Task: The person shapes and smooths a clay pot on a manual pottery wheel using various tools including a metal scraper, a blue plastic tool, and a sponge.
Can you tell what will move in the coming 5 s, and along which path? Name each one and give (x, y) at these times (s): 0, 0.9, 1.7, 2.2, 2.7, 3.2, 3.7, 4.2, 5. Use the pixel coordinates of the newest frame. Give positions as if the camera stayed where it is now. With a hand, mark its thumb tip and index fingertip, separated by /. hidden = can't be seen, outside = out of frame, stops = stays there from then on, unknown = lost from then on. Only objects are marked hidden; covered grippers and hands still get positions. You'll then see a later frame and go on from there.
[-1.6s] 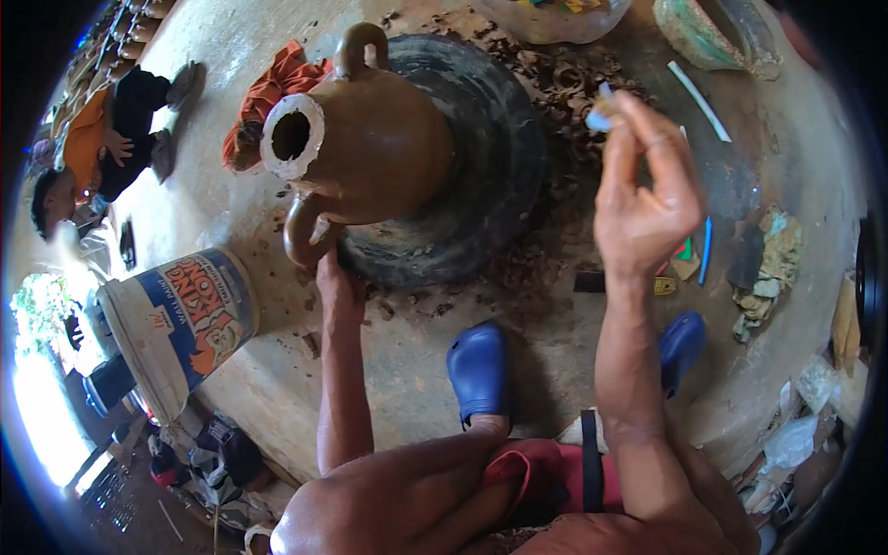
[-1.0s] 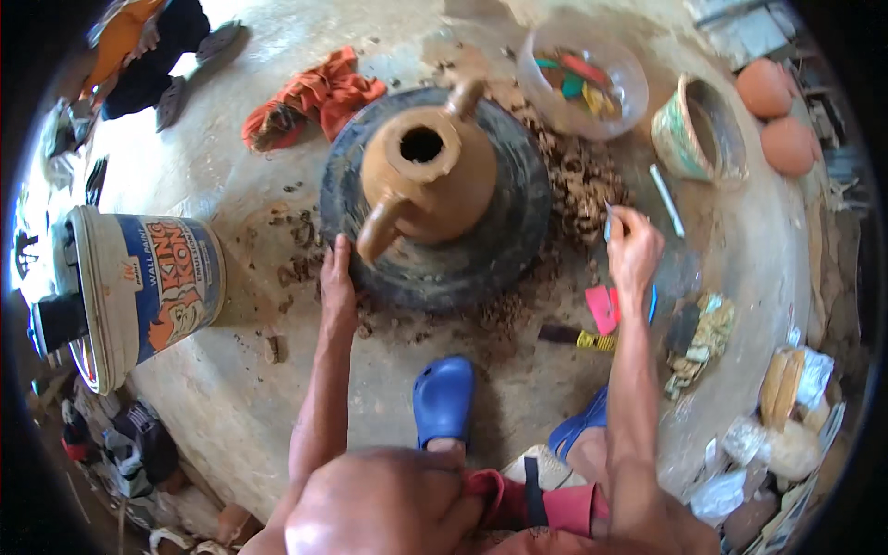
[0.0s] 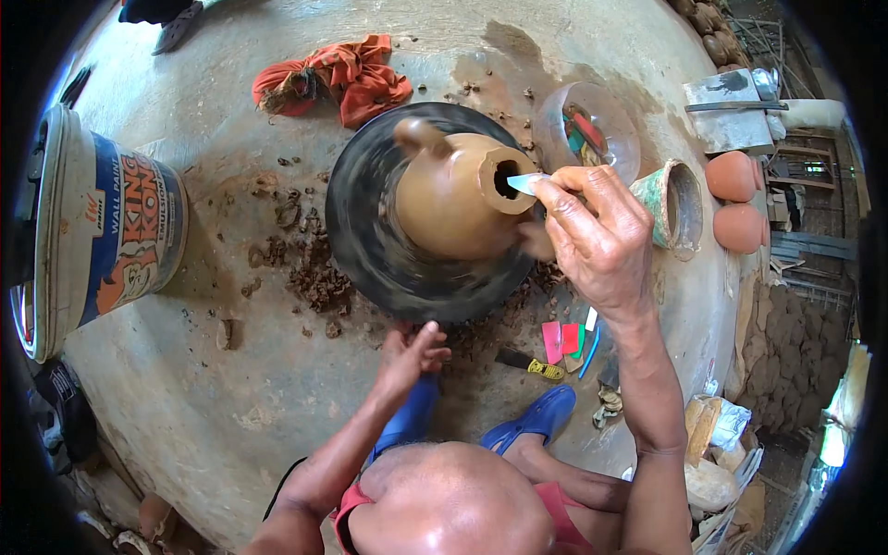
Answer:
small pale blue plastic scraper: (524, 183) (531, 187) (601, 207) (557, 326) stops
left hand: (413, 310)/(399, 303) (361, 259)/(337, 260) (335, 236)/(326, 220) (330, 218)/(320, 205) (321, 251)/(304, 238) (294, 223)/(293, 218) (312, 224)/(301, 214) (311, 219)/(300, 210) (306, 220)/(295, 220)
right hand: (552, 209)/(540, 185) (557, 209)/(547, 190) (631, 223)/(619, 209) (589, 298)/(587, 294) (660, 220)/(655, 214) (645, 213)/(644, 214) (521, 192)/(509, 172) (523, 202)/(514, 179) (526, 213)/(521, 183)

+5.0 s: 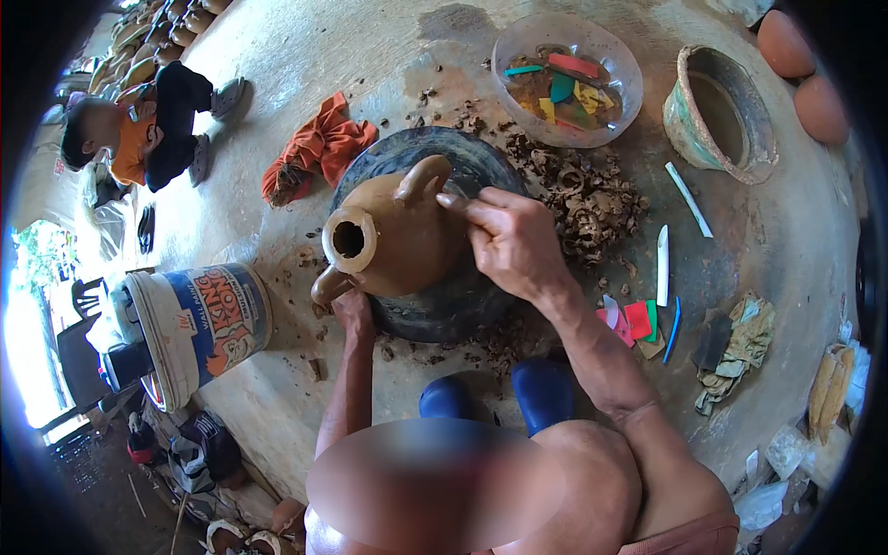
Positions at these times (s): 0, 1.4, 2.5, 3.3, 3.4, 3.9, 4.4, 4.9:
left hand: (348, 268)/(345, 269) (348, 262)/(353, 257) (342, 256)/(358, 263) (342, 262)/(349, 261) (343, 265)/(340, 262) (341, 255)/(355, 259) stops
right hand: (470, 217)/(441, 193) (433, 176)/(447, 147) (424, 189)/(429, 145) (401, 182)/(446, 148) (400, 184)/(445, 148) (425, 189)/(409, 176) (433, 187)/(415, 169) (433, 179)/(413, 169)

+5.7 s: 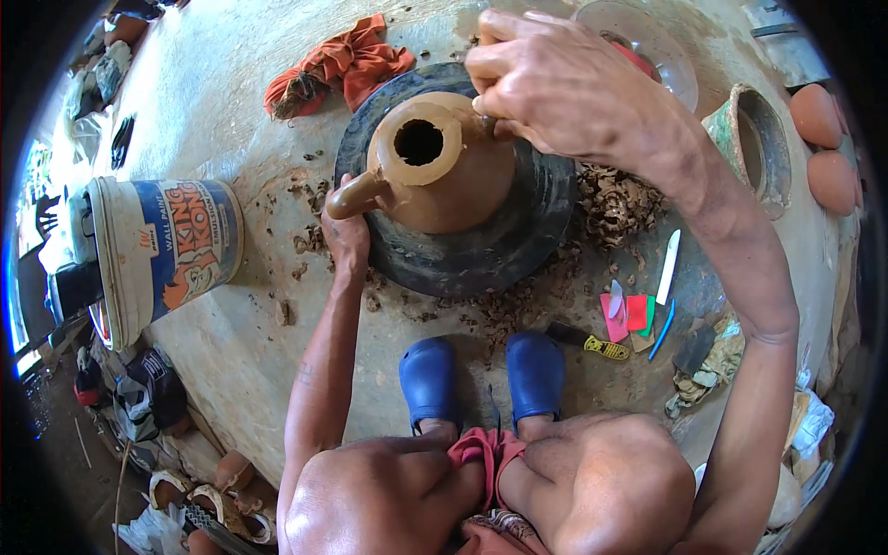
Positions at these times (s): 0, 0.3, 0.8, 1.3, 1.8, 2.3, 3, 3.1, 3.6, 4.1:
left hand: (346, 179)/(358, 186) (349, 180)/(357, 183) (351, 181)/(361, 182) (348, 192)/(349, 184) (343, 197)/(343, 190) (343, 204)/(347, 200) (358, 174)/(350, 183) stops
right hand: (487, 115)/(525, 104) (525, 111)/(506, 93) (564, 110)/(584, 103) (555, 99)/(561, 101) (504, 116)/(516, 94) (490, 113)/(498, 99) (528, 111)/(526, 100) (525, 111)/(522, 100) (519, 109)/(524, 105) (530, 111)/(533, 94)

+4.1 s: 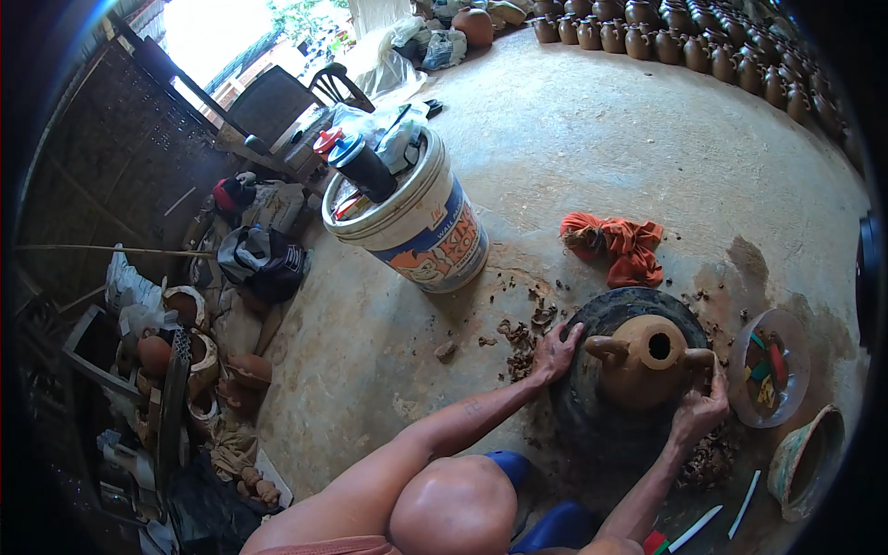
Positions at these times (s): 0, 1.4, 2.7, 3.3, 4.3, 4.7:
right hand: (700, 365)/(708, 355) (687, 388)/(691, 370) (711, 377)/(723, 362) (714, 366)/(722, 346) (705, 365)/(701, 360) (695, 372)/(688, 367)

